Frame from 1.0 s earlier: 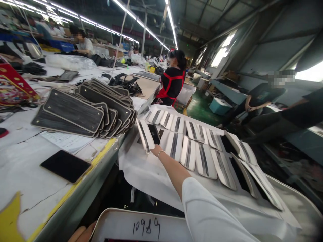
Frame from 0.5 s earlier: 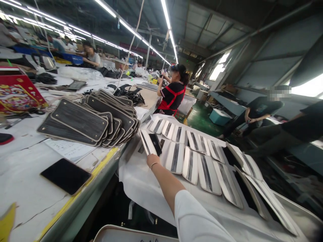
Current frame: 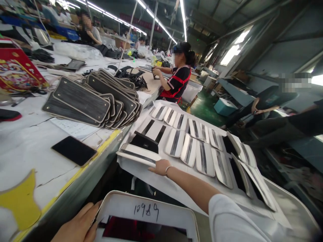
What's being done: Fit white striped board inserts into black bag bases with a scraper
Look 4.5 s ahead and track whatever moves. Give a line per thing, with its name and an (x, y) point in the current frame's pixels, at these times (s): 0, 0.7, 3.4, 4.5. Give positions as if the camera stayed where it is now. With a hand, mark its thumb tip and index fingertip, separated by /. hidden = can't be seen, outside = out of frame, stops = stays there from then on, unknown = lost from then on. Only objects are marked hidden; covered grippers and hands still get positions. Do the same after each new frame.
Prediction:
white board insert with dark stripe: (139, 156) (144, 140) (85, 184) (165, 206)
slotted white template marked 10989 with beige rim: (146, 225) (142, 231) outside outside
left hand: (93, 218)/(103, 207) (95, 218)/(105, 204) (89, 230)/(96, 204) (89, 229)/(93, 226)
right hand: (150, 170)/(158, 169) (150, 140)/(151, 138) (138, 130)/(143, 130) (216, 225)/(210, 205)

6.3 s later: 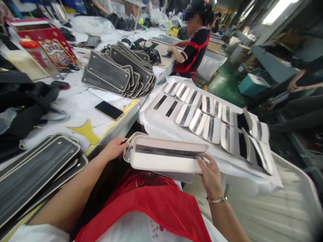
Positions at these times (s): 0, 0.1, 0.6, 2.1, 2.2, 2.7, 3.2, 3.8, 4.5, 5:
white board insert with dark stripe: (169, 153) (167, 148) (158, 154) (159, 155) (159, 154) (161, 154) (163, 155) (162, 156) (162, 152) (161, 152)
left hand: (130, 144)/(131, 146) (129, 144)/(130, 146) (128, 143)/(130, 147) (127, 148)/(128, 141) (127, 148)/(128, 141) (134, 149)/(131, 138) (134, 150)/(133, 138) (134, 148)/(132, 142) (130, 140)/(123, 148) (129, 138)/(123, 145)
right hand: (198, 157)/(201, 153) (196, 157)/(199, 154) (162, 149)/(166, 137) (142, 162)/(137, 149) (141, 162)/(137, 149) (144, 161)/(140, 145) (140, 162)/(139, 147) (137, 159)/(134, 145) stops

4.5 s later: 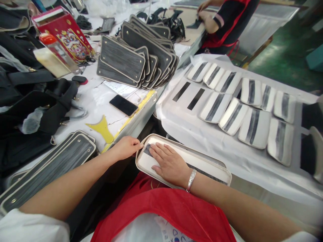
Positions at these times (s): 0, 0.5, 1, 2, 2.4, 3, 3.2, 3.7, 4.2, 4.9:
left hand: (144, 145)/(137, 153) (143, 142)/(136, 150) (143, 139)/(141, 151) (142, 153)/(145, 150) (142, 153)/(146, 147) (143, 152)/(147, 150) (144, 152)/(147, 150) (142, 147)/(144, 150) (145, 147)/(146, 147) (147, 146)/(139, 154)

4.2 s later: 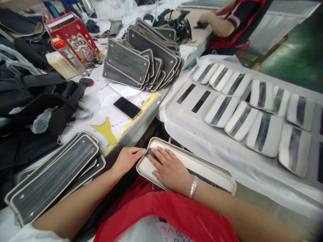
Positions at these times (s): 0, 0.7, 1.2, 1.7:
white board insert with dark stripe: (186, 171) (185, 170) (185, 174) (182, 177)
left hand: (146, 151)/(147, 151) (148, 150)/(140, 158) stops

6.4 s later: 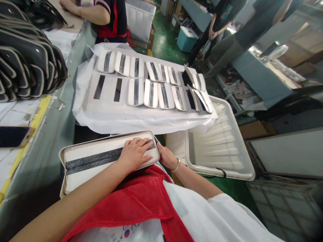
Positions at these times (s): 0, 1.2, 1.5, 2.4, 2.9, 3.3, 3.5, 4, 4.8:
left hand: (150, 156)/(152, 144) (151, 156)/(152, 145) (151, 157)/(153, 145) (151, 155)/(152, 142) (152, 155)/(153, 142) (152, 154)/(153, 142) (151, 154)/(153, 142) (151, 154)/(152, 143) (150, 154)/(150, 134)
right hand: (157, 142)/(149, 150) (157, 142)/(160, 149) (156, 142)/(160, 151) (147, 129)/(147, 130) (148, 127)/(146, 128) (155, 132)/(156, 134) (155, 131)/(158, 134) (157, 143)/(161, 148) (156, 142)/(160, 148)

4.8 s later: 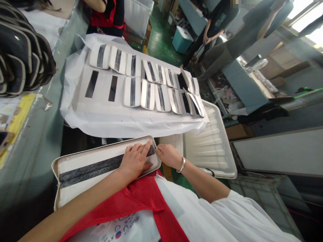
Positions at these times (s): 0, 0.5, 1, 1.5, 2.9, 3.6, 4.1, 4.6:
white board insert with dark stripe: (107, 167) (107, 166) (107, 166) (107, 165) (108, 165) (117, 162) (120, 162) (116, 161)
left hand: (151, 161)/(151, 141) (150, 161)/(150, 142) (151, 160)/(150, 142) (150, 161)/(150, 142) (151, 161)/(150, 143) (153, 161)/(151, 142) (75, 172)/(75, 159) (59, 175)/(53, 175)
right hand: (156, 149)/(159, 154) (156, 149)/(159, 153) (149, 150)/(155, 155) (154, 151)/(161, 152) (156, 147)/(160, 152) (151, 149)/(160, 152) (150, 153)/(159, 155) (149, 148)/(157, 152)

